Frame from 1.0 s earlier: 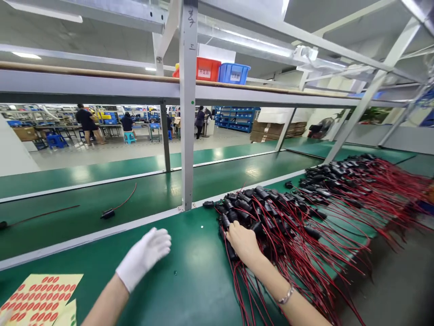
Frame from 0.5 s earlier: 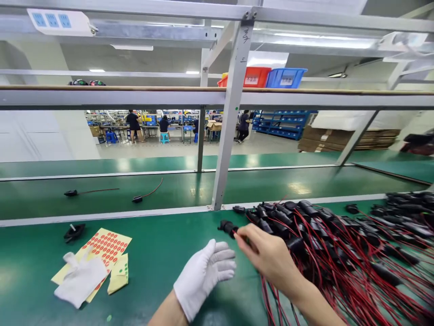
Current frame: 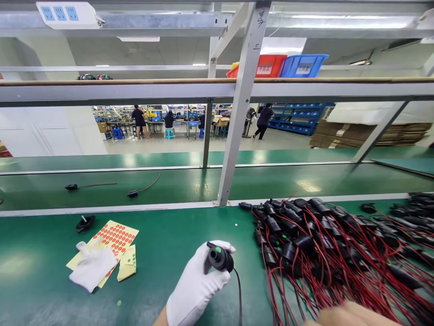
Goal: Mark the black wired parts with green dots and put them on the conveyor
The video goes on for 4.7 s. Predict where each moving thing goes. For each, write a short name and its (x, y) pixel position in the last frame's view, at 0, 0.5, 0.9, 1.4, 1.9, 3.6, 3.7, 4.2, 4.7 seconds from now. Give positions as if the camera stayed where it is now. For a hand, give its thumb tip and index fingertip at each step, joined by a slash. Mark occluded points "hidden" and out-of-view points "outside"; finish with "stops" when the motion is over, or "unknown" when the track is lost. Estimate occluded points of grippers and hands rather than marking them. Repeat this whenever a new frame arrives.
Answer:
black cylindrical part with red wire: (220, 258) (216, 275) (226, 296) (229, 271) (227, 278) (146, 193) stops
black cylindrical part with red wire: hidden hidden hidden hidden hidden hidden (277, 202) (238, 250) (234, 260)
left hand: (234, 273)/(228, 252) (226, 288)/(232, 262) (230, 288)/(253, 313) (220, 259)/(244, 285) (242, 293)/(237, 275) (174, 196)/(180, 201) (193, 214)/(200, 220) (229, 246)/(246, 257) (225, 245)/(239, 273)

